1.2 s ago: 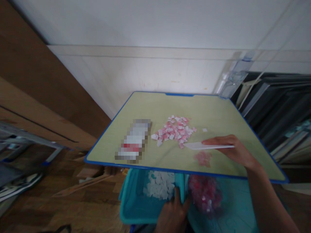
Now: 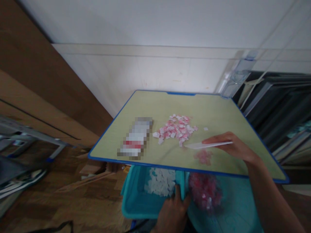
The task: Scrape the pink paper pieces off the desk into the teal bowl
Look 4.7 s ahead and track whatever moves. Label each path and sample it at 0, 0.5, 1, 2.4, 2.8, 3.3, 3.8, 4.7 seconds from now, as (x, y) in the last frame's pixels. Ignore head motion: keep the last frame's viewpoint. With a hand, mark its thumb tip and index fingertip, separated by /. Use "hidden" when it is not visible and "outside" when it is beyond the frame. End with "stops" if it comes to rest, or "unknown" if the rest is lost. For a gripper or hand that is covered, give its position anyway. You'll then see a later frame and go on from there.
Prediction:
white plastic scraper: (207, 145) (205, 143) (204, 152) (218, 153) (222, 137) (222, 148) (227, 159) (199, 145)
small bunch of pink paper pieces: (204, 157) (204, 157) (204, 157) (217, 166) (220, 166) (220, 166) hidden hidden
right hand: (216, 147)/(205, 146) (210, 144)/(201, 143) (216, 153)/(202, 151) (230, 152)/(217, 152) (228, 143)/(223, 143) (228, 153)/(226, 152) (233, 166)/(240, 169) (204, 149)/(212, 155)

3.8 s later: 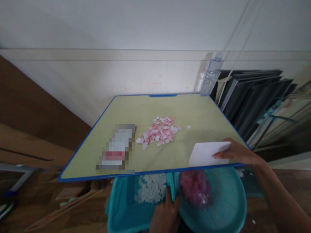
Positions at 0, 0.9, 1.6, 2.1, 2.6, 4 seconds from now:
white plastic scraper: (209, 153) (183, 145) (179, 146) (180, 142) (185, 147) (181, 148)
left hand: (169, 214)/(179, 195) (172, 214)/(180, 195) (175, 212)/(182, 195) stops
right hand: (215, 159)/(221, 160) (187, 148)/(195, 152) (182, 147)/(183, 151) (183, 146)/(183, 148) (185, 151)/(185, 154) (183, 150)/(181, 152)

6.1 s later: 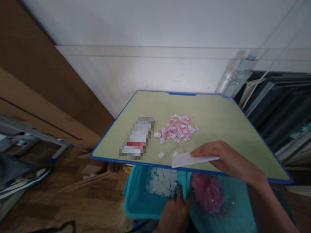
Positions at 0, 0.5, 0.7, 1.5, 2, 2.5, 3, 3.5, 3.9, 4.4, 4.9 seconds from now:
white plastic scraper: (194, 159) (211, 143) (200, 147) (199, 145) (197, 149) (198, 142) (191, 156) (188, 157) (187, 151) (185, 150) (182, 160)
white paper piece: (175, 154) (173, 151) (173, 151) (173, 151) (173, 151) (173, 151) (161, 162) (159, 165) hidden hidden hidden
right hand: (204, 156)/(192, 155) (211, 148)/(209, 151) (203, 150)/(198, 151) (200, 150)/(201, 155) (200, 153)/(202, 158) (200, 147)/(201, 152) (193, 158)/(194, 164) (190, 161)/(191, 165) (187, 156)/(186, 158) (188, 155)/(188, 157) (185, 162)/(190, 170)

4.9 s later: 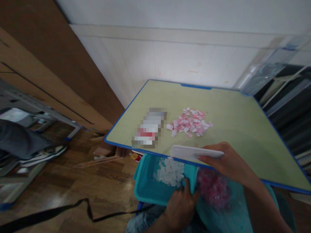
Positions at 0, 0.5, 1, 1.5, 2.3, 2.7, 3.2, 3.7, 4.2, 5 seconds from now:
white plastic scraper: (196, 154) (190, 145) (220, 148) (187, 141) (242, 142) (225, 141) (220, 144) (226, 149) (229, 150) (228, 147)
right hand: (199, 157)/(203, 165) (192, 148)/(195, 152) (221, 150)/(223, 154) (190, 144)/(192, 146) (243, 147)/(239, 145) (228, 143)/(219, 141) (224, 146)/(214, 144) (233, 150)/(220, 148) (236, 153)/(222, 150) (233, 148)/(222, 148)

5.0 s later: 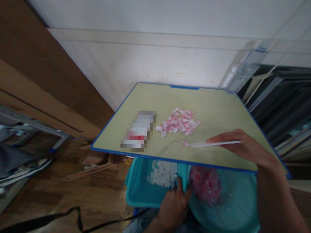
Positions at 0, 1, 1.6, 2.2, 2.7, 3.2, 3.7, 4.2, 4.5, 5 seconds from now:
white plastic scraper: (213, 144) (230, 144) (233, 134) (215, 138) (216, 133) (213, 129) (218, 138) (218, 134) (220, 133) (216, 134)
right hand: (217, 144)/(208, 145) (234, 147)/(224, 146) (235, 139)/(230, 138) (216, 140)/(211, 139) (217, 136)/(212, 134) (214, 132)/(209, 131) (218, 140)/(213, 138) (217, 138)/(211, 136) (221, 137)/(216, 136) (216, 138)/(213, 137)

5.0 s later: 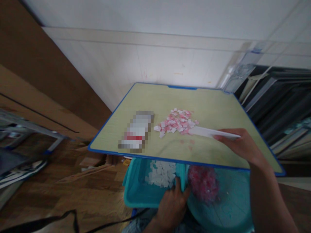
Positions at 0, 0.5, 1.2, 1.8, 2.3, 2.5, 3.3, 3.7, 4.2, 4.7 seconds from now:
white plastic scraper: (213, 133) (209, 135) (218, 135) (212, 134) (214, 133) (216, 136) (219, 139) (217, 137) (211, 135) (196, 132)
right hand: (214, 137)/(210, 137) (212, 137)/(207, 137) (218, 138)/(214, 138) (214, 137)/(210, 138) (215, 138)/(212, 138) (216, 138)/(213, 139) (220, 141)/(218, 143) (219, 140)/(218, 141) (214, 139)/(214, 141) (196, 135)/(193, 136)

